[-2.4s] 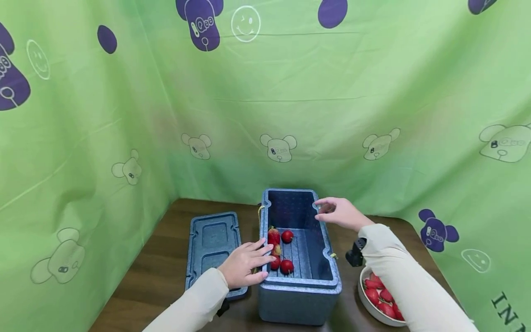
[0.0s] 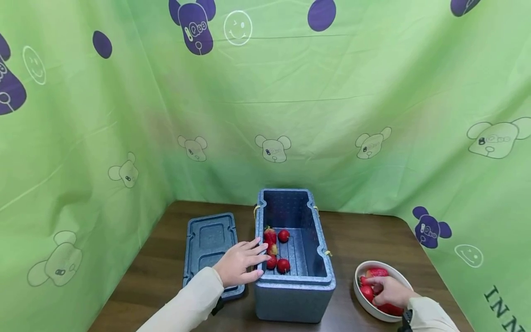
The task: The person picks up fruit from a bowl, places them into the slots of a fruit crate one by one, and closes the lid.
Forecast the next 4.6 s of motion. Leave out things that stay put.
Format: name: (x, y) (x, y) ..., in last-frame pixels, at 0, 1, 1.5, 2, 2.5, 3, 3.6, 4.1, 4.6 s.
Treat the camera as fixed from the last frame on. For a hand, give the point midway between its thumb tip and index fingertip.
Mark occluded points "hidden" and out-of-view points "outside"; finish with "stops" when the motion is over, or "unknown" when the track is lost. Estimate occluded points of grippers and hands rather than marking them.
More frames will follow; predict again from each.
red strawberry: (367, 292) (367, 289) (368, 279) (369, 253) (362, 233) (345, 215) (326, 202) (303, 195) hidden
right hand: (384, 292) (378, 290) (381, 280) (383, 255) (375, 235) (358, 218) (337, 203) (315, 196) unknown

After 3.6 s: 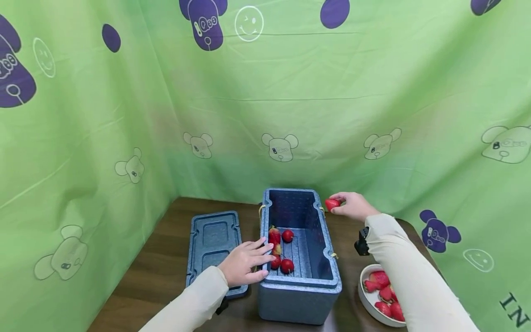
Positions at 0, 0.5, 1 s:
red strawberry: (333, 204) (309, 196) hidden
right hand: (344, 205) (321, 197) unknown

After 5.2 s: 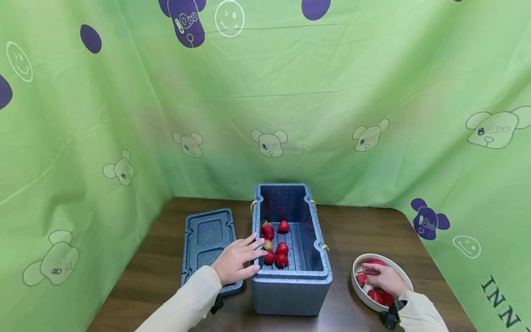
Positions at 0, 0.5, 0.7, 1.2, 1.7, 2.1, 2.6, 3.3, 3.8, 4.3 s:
small red strawberry with green leaves: (362, 278) (363, 281) (364, 282) (366, 280) (365, 259) (356, 234) (337, 214) (305, 195) (284, 186) (278, 190)
right hand: (378, 274) (375, 284) (375, 285) (375, 279) (376, 259) (367, 234) (349, 213) (317, 193) (296, 184) (289, 191)

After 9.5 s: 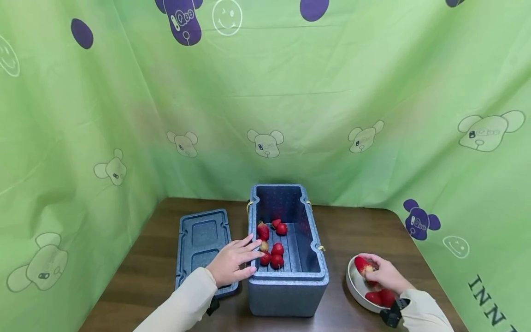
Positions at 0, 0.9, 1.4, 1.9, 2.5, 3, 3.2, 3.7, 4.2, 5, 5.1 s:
large strawberry with pale top: (363, 267) (358, 230) (343, 218) (328, 204) (310, 197) (296, 187) (288, 185) (275, 188) (275, 202) (273, 211) (270, 217)
left hand: (274, 260) (275, 258) (278, 251) (277, 250) stops
right hand: (375, 267) (370, 230) (355, 217) (340, 203) (323, 198) (311, 188) (303, 185) (291, 188) (290, 202) (289, 207) (289, 207)

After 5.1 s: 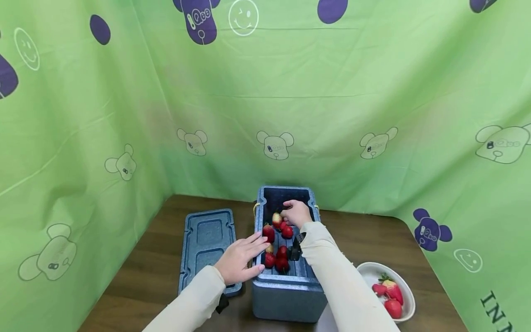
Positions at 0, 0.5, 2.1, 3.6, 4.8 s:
large strawberry with pale top: (277, 219) (292, 245) stops
plump red strawberry: (381, 310) (381, 310) (381, 310) (369, 294) (364, 240)
right hand: (297, 210) (305, 204) (398, 297) (379, 295) (375, 239)

